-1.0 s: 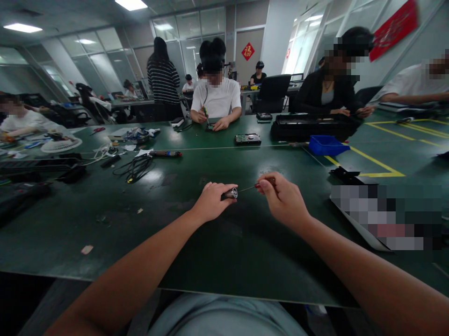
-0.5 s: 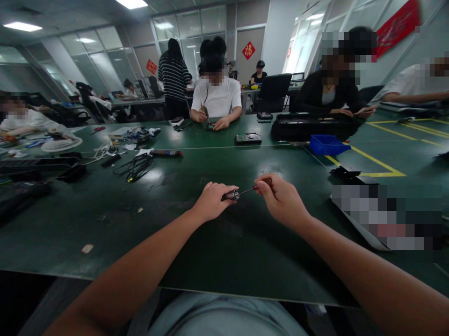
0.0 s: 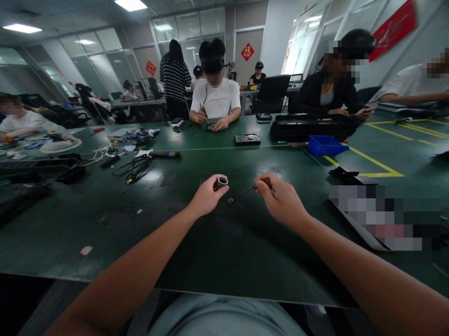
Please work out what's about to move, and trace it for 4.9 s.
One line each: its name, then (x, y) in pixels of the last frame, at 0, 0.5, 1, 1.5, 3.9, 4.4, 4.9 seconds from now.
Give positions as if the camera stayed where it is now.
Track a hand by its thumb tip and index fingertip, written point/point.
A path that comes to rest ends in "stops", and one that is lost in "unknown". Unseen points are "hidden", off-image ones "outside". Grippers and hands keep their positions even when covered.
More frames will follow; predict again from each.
black cylindrical motor housing: (220, 183) (223, 194) hidden hidden (24, 209) (34, 204) (44, 199)
left hand: (228, 188)/(228, 178) (230, 195)/(233, 190) (239, 205)/(236, 200) (221, 179)/(223, 183) (32, 202)/(24, 201) unknown

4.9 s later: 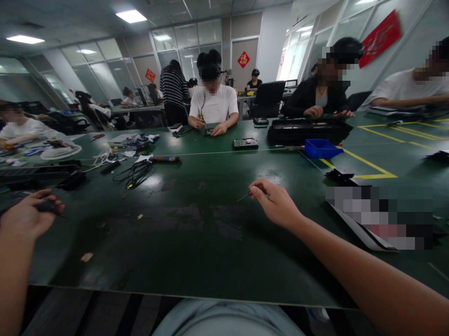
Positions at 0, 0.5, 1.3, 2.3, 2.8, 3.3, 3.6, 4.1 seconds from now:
black cylindrical motor housing: (46, 206) (166, 180) (230, 198) (226, 199) (227, 197) stops
small red-handled screwdriver: (249, 193) (249, 193) (320, 200) (250, 188) stops
left hand: (54, 202)/(49, 196) (174, 185)/(176, 169) (238, 206)/(240, 198) (229, 206)/(234, 197) (230, 204)/(234, 191) stops
right hand: (252, 187)/(249, 191) (254, 187)/(250, 190) (306, 182)/(319, 194) (258, 180)/(253, 183) (256, 184)/(254, 185) (254, 192)/(248, 191) (254, 192)/(248, 185) (254, 190)/(251, 187)

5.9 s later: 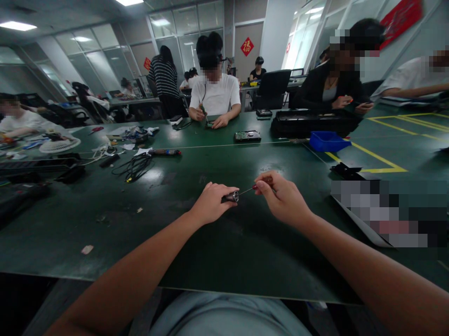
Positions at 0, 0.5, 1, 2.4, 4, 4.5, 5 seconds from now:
black cylindrical motor housing: (231, 197) (231, 197) (222, 184) (180, 173) hidden hidden hidden
left hand: (236, 204)/(239, 190) (235, 205)/(238, 191) (230, 184)/(232, 182) (184, 164)/(189, 165) unknown

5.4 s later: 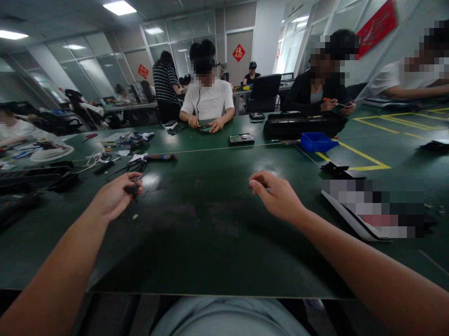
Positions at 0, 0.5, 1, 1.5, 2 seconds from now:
black cylindrical motor housing: (131, 189) (214, 187) (226, 196) stops
left hand: (136, 185)/(140, 177) (220, 195)/(224, 180) (229, 202)/(234, 192) (229, 201)/(233, 188) (229, 201)/(232, 187)

